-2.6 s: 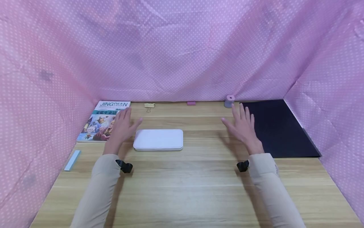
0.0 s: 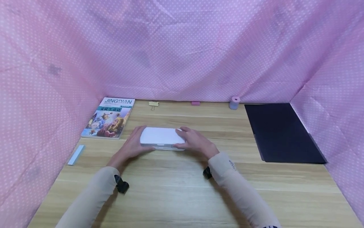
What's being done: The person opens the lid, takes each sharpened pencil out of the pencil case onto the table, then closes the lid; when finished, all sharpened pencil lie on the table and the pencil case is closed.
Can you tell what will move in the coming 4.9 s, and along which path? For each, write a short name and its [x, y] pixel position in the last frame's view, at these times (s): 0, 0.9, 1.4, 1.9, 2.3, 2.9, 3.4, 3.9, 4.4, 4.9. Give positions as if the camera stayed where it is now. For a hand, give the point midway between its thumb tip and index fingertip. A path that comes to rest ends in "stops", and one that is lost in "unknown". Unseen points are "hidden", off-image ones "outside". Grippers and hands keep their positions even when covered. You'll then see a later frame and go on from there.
white pencil case: [163, 137] [163, 134] [164, 130] stops
red striped pencil with white eraser: hidden hidden hidden hidden hidden [158, 139] [158, 139] [183, 134] [214, 137] [216, 138]
right hand: [173, 138] [179, 122] [184, 118] [187, 118] [176, 124] [170, 139] [171, 139] [196, 135] [223, 137] [226, 137]

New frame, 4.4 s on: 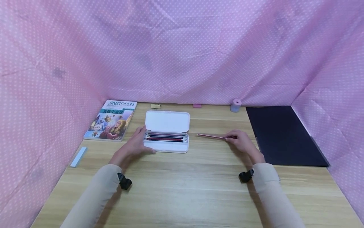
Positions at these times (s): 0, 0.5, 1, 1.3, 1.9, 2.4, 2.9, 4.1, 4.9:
red striped pencil with white eraser: [217, 137] [219, 139] [222, 145] stops
red striped pencil with black eraser: hidden hidden hidden hidden [165, 140] [166, 138] [192, 136] [222, 148] [223, 150]
right hand: [225, 139] [227, 139] [221, 134] [194, 130] [175, 138] [175, 139] [202, 137] [232, 146] [223, 139]

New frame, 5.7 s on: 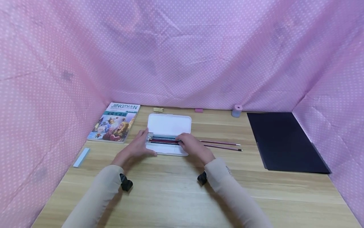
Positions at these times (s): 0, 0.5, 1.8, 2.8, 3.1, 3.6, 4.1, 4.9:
black striped pencil: [168, 142] [167, 142] [193, 143] [223, 153] stops
right hand: [175, 142] [175, 144] [203, 146] [235, 156] [235, 156] [235, 155] [225, 149] [175, 145]

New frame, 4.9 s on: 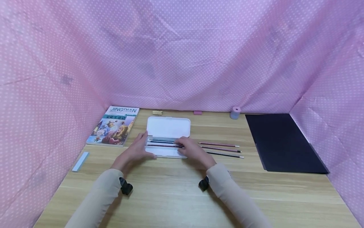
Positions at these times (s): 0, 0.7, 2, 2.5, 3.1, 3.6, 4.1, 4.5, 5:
orange-red striped pencil: [166, 146] [167, 147] [215, 150] [225, 160] stops
right hand: [174, 147] [175, 149] [222, 154] [235, 164] [235, 163] [233, 162] [196, 146] [176, 148] [174, 148]

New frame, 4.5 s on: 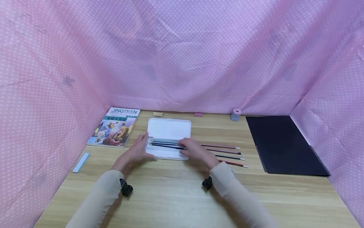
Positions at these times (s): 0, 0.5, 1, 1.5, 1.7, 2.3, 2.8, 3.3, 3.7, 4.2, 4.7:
dark blue striped pencil: [169, 146] [168, 147] [167, 147] [182, 146] [193, 149] [225, 168] [228, 170] [228, 168] [229, 170] stops
right hand: [176, 149] [175, 149] [175, 149] [190, 149] [201, 152] [234, 172] [238, 173] [237, 172] [236, 171] [203, 149] [175, 146]

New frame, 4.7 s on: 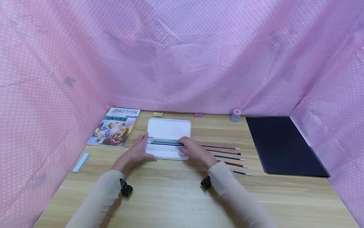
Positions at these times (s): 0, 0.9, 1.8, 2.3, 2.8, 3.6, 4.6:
dark blue striped pencil: [168, 144] [167, 147] [206, 152] [224, 172] [230, 177] [230, 176] [214, 173]
right hand: [175, 146] [175, 148] [215, 156] [236, 176] [242, 182] [242, 181] [183, 152]

